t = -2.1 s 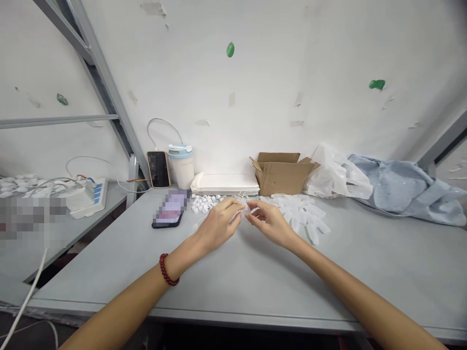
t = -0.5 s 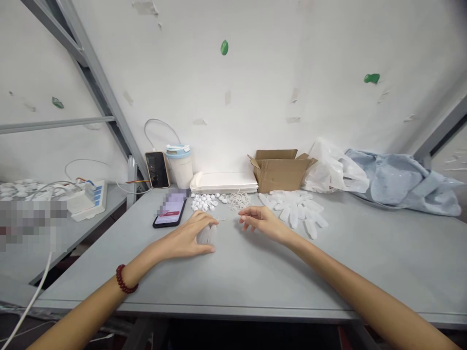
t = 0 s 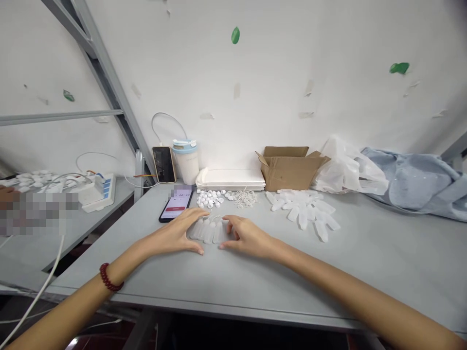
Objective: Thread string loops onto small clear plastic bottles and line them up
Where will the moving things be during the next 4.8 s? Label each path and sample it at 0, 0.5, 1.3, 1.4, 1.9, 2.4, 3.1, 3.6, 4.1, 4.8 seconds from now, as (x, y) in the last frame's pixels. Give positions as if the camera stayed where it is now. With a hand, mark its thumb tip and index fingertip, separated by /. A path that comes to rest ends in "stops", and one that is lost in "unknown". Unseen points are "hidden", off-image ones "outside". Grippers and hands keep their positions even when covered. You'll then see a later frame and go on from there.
small clear plastic bottle: hidden hidden hidden hidden hidden (277, 206) (273, 204) (265, 209) (253, 218) (255, 214)
white string loop: hidden hidden hidden hidden hidden hidden (238, 189) (241, 194) (247, 196) (250, 207)
left hand: (202, 251)/(211, 214) (212, 247)/(217, 217) (204, 245)/(201, 213) (206, 244)/(204, 214) (220, 216)/(218, 207) (238, 204)/(241, 207) (239, 187)/(238, 188) (239, 196)/(241, 200) (245, 199)/(246, 199) (246, 209)/(252, 210)
right hand: (221, 248)/(220, 221) (214, 243)/(217, 222) (240, 240)/(238, 215) (246, 234)/(245, 211) (266, 210)/(259, 199) (289, 209)/(273, 203) (282, 207)/(271, 205) (270, 213)/(262, 208) (253, 223)/(248, 217) (254, 219)/(250, 211)

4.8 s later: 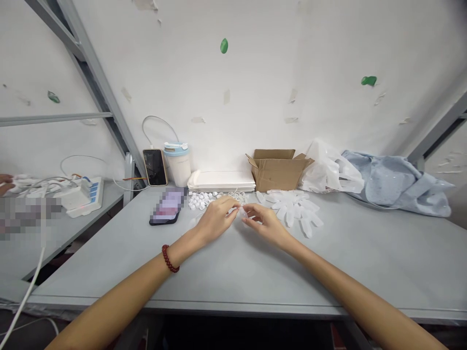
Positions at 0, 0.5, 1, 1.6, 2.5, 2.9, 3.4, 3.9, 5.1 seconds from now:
small clear plastic bottle: (244, 214) (247, 211) (248, 209) (247, 214) (222, 221) (218, 226) stops
small clear plastic bottle: hidden hidden hidden hidden hidden hidden hidden (258, 197) (249, 200)
left hand: (236, 209)/(242, 210) (239, 211)/(246, 208) (224, 228)/(225, 230) (248, 228)/(250, 207) (225, 231)/(229, 213) (222, 238)/(225, 219) (225, 220)/(225, 213) (244, 205)/(243, 208) (235, 195)/(235, 199)
right hand: (244, 219)/(240, 212) (245, 214)/(245, 207) (247, 213)/(247, 207) (248, 212)/(243, 206) (242, 220)/(235, 212) (249, 211)/(243, 208) (262, 201)/(255, 197) (259, 196)/(258, 199) (248, 203)/(246, 196)

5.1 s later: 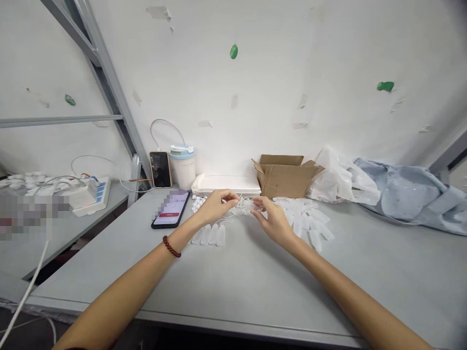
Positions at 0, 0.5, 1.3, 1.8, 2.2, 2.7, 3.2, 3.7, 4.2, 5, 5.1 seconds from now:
small clear plastic bottle: (254, 207) (247, 210) (246, 212) (245, 214) (244, 213) (247, 215) (247, 215) (246, 222) (231, 233) stops
white string loop: (240, 198) (242, 203) (239, 201) (244, 207) (242, 204) (244, 207) (241, 203) hidden hidden hidden hidden
left hand: (239, 201)/(239, 205) (243, 207)/(242, 206) (240, 203)/(235, 191) (247, 215)/(244, 204) (246, 215)/(241, 195) (247, 212)/(247, 216) (235, 208)/(242, 204) (249, 231)/(252, 215) (233, 246)/(237, 224) (224, 211)/(226, 215) (229, 213)/(229, 218)
right hand: (253, 210)/(251, 202) (250, 214)/(245, 204) (246, 218)/(244, 208) (241, 221)/(245, 212) (242, 221)/(245, 210) (244, 221)/(245, 212) (243, 218)/(249, 217) (243, 218)/(244, 217) (251, 211)/(238, 209) (234, 235)/(234, 229) (229, 247)/(232, 229)

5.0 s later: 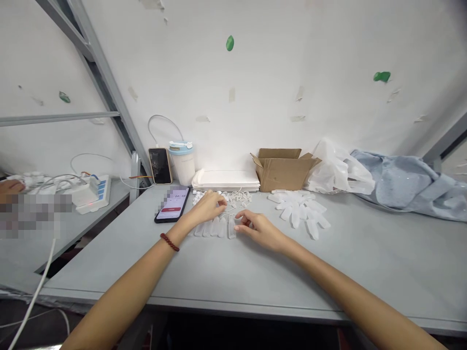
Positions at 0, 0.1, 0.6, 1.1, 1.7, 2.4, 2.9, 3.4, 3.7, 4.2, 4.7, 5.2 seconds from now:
small clear plastic bottle: hidden hidden hidden (279, 195) (278, 205) (252, 207) (249, 209) (247, 208) (246, 209) (256, 203) (249, 207) (250, 206)
white string loop: hidden (232, 205) (234, 191) (239, 203) (237, 199) (245, 203) (243, 200) (243, 200) (243, 203) hidden hidden hidden
left hand: (225, 205)/(226, 209) (230, 207)/(229, 212) (230, 192)/(231, 196) (237, 207)/(240, 211) (234, 203)/(238, 204) (242, 205)/(245, 207) (240, 201)/(242, 202) (244, 206)/(243, 207) (245, 208)/(246, 208) (242, 238)/(242, 217) (232, 236)/(237, 218) (246, 223)/(248, 201)
right hand: (235, 228)/(235, 222) (231, 239)/(233, 222) (273, 193)/(270, 195) (285, 198)/(278, 196) (289, 205)/(278, 207) (255, 213)/(248, 200) (254, 214)/(249, 197) (252, 215)/(248, 199) (251, 216)/(246, 200) (258, 206)/(254, 201) (253, 212)/(247, 206) (252, 207)/(248, 203)

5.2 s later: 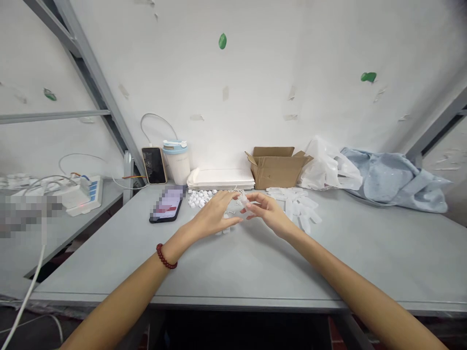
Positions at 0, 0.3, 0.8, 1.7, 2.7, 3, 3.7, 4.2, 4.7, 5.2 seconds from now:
small clear plastic bottle: (245, 203) (245, 207) (242, 212) (232, 221) (231, 223) stops
small clear plastic bottle: hidden hidden hidden hidden hidden hidden (276, 216) (276, 216) (275, 214) (262, 208)
white string loop: hidden hidden hidden hidden hidden hidden hidden hidden (240, 198) (234, 190)
left hand: (241, 220)/(244, 199) (244, 218)/(247, 196) (243, 221)/(249, 203) (234, 227)/(237, 215) (231, 237)/(234, 215) (222, 239)/(228, 212) (215, 238)/(221, 211) (233, 205)/(237, 206) (239, 210)/(241, 212) (226, 200)/(237, 190)
right hand: (247, 204)/(243, 201) (248, 203)/(240, 201) (241, 208)/(238, 208) (239, 223)/(236, 223) (235, 233)/(236, 224) (235, 235)/(237, 224) (235, 233)/(237, 220) (271, 200)/(264, 200) (287, 216)/(272, 212) (270, 211)/(264, 210)

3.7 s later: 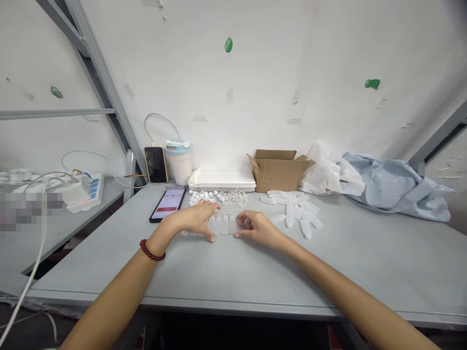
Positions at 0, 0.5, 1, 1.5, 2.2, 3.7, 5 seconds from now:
small clear plastic bottle: (278, 219) (278, 219) (276, 217) (263, 211) (250, 216) (253, 209) (254, 205)
white string loop: hidden hidden (240, 200) (235, 191) (248, 202) (250, 205) hidden
left hand: (215, 240)/(222, 213) (234, 206)/(238, 208) (240, 212)/(242, 214) (227, 202)/(238, 192) (237, 218)/(252, 205) (240, 218)/(255, 212) (249, 223)/(251, 223)
right hand: (235, 235)/(237, 222) (272, 203)/(265, 203) (288, 219)/(273, 215) (270, 214)/(265, 212) (249, 219)/(257, 222) (248, 214)/(255, 217) (253, 209)/(257, 210)

